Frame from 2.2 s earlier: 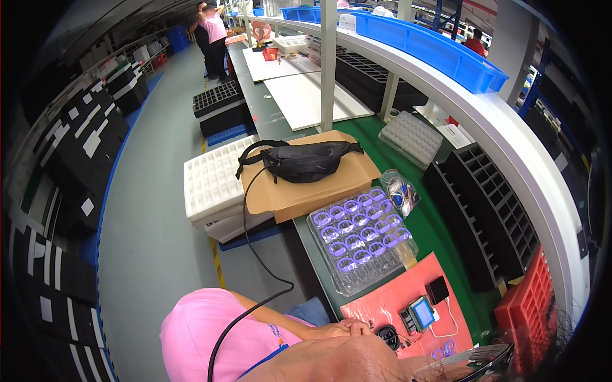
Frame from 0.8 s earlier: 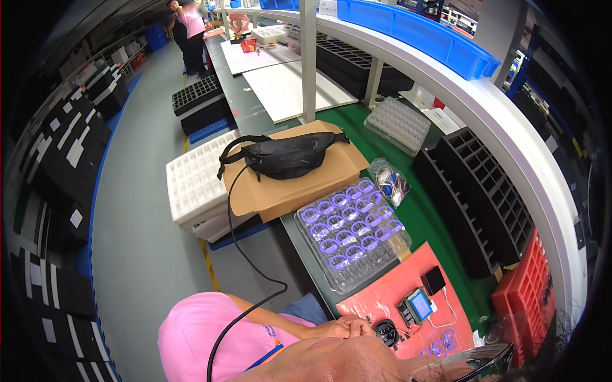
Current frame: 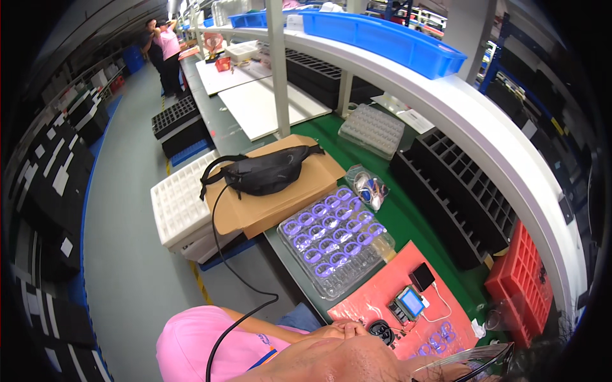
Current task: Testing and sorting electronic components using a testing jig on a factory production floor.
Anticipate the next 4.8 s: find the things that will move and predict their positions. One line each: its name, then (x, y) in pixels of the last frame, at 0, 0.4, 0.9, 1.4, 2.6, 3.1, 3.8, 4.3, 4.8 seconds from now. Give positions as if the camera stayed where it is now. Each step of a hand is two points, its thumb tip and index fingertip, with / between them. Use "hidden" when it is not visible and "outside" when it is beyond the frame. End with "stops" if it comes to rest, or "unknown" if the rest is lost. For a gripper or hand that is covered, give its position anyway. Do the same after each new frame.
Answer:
right hand: (349, 335)/(342, 335) (350, 343)/(342, 341) (347, 322)/(345, 320) (348, 324)/(349, 322) (350, 324)/(354, 322) unknown

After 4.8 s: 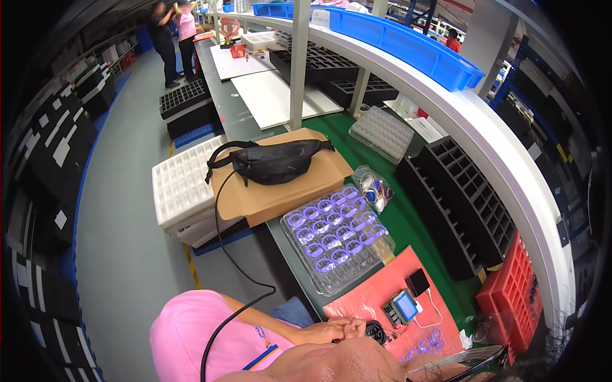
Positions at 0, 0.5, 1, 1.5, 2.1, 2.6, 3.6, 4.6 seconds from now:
left hand: (344, 356)/(346, 342) (345, 356)/(346, 342) (344, 356)/(349, 341) (336, 354)/(342, 341) (335, 363)/(343, 354) (312, 362)/(331, 367) (327, 360)/(332, 356) (325, 261)/(330, 254)

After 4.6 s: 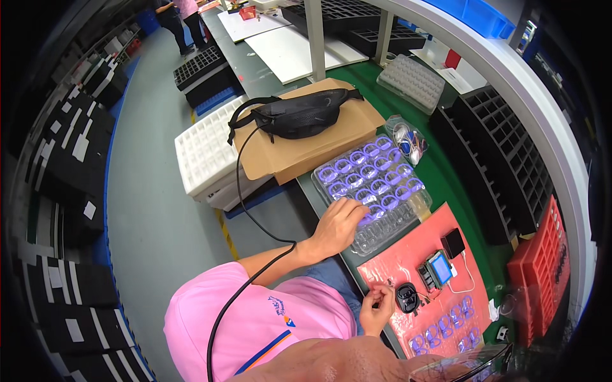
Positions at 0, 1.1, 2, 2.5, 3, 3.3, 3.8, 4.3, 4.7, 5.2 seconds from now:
purple ear-hook earbud: (364, 218) (391, 277) (388, 277) (380, 270) (375, 260) (376, 260) (374, 260) (386, 266) (388, 270) (404, 292)
purple ear-hook earbud: hidden hidden hidden hidden (493, 375) (493, 375) (490, 375) (491, 374) (506, 346) (417, 301)
left hand: (359, 218)/(365, 210) (386, 272)/(394, 267) (379, 271)/(385, 267) (374, 263)/(380, 258) (371, 254)/(377, 248) (371, 254)/(378, 247) (370, 253)/(376, 247) (383, 260)/(389, 254) (385, 264)/(392, 260) (400, 284)/(409, 281)
right hand: (371, 291)/(375, 290) (371, 299)/(371, 295) (364, 300)/(366, 297) (356, 302)/(355, 300) (439, 366)/(442, 362) outside (485, 381)/(489, 380) (490, 378)/(491, 378) (500, 354)/(502, 354) (409, 308)/(415, 303)

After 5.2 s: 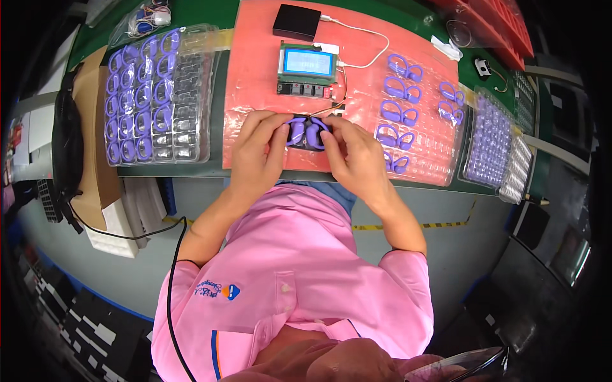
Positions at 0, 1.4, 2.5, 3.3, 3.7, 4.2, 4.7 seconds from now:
purple ear-hook earbud: (296, 131) (303, 138) (298, 138) (417, 123) (442, 130) (440, 128) (427, 126)
purple ear-hook earbud: (315, 133) (315, 132) (320, 138) (455, 138) (453, 136) (460, 138) (448, 134)
left hand: (284, 128)/(289, 115) (301, 148)/(304, 125) (300, 147)/(302, 126) (404, 129)/(420, 114) (433, 130)/(445, 124) (429, 131)/(444, 126) (419, 127)/(431, 118)
right hand: (328, 136)/(328, 124) (310, 145)/(314, 127) (309, 142)/(319, 129) (450, 140)/(454, 130) (449, 142)/(453, 131) (450, 145)/(457, 135) (436, 139)/(443, 133)

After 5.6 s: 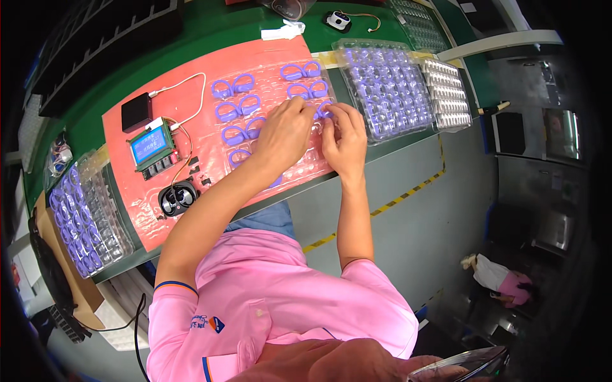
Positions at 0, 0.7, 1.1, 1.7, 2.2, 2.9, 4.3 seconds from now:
clear plastic tray: (384, 89) (384, 89) (389, 79) (343, 13) outside outside hidden
purple ear-hook earbud: hidden hidden hidden hidden (350, 149) (350, 149) (392, 132)
left hand: (306, 123)/(310, 112) (243, 167)/(237, 155) (172, 216)/(168, 216) (158, 215)/(156, 227) (173, 217)/(166, 224) (174, 222)/(167, 227) (105, 234)/(100, 237)
right hand: (330, 119)/(329, 108) (372, 123)/(384, 119) (384, 115)/(394, 118) (380, 112)/(395, 112) outside outside (400, 124)/(400, 119)

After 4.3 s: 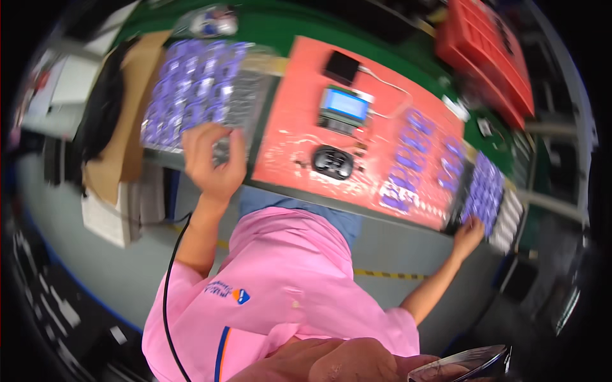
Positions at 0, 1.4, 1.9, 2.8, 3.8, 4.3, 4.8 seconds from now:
purple ear-hook earbud: (216, 113) (322, 160) (324, 163) (323, 164) (321, 166) (337, 160) (425, 183)
purple ear-hook earbud: (469, 219) (338, 163) (337, 163) (335, 165) (340, 170) (441, 189) (442, 193)
left hand: (229, 132)/(226, 130) (314, 154)/(319, 146) (323, 168)/(328, 153) (322, 172)/(326, 152) (322, 173)/(326, 155) (328, 163)/(339, 149) (414, 186)/(426, 177)
right hand: (470, 216)/(472, 212) (349, 167)/(350, 159) (341, 166)/(343, 154) (334, 168)/(339, 155) (331, 171)/(341, 159) (433, 196)/(441, 190) (439, 201)/(442, 192)

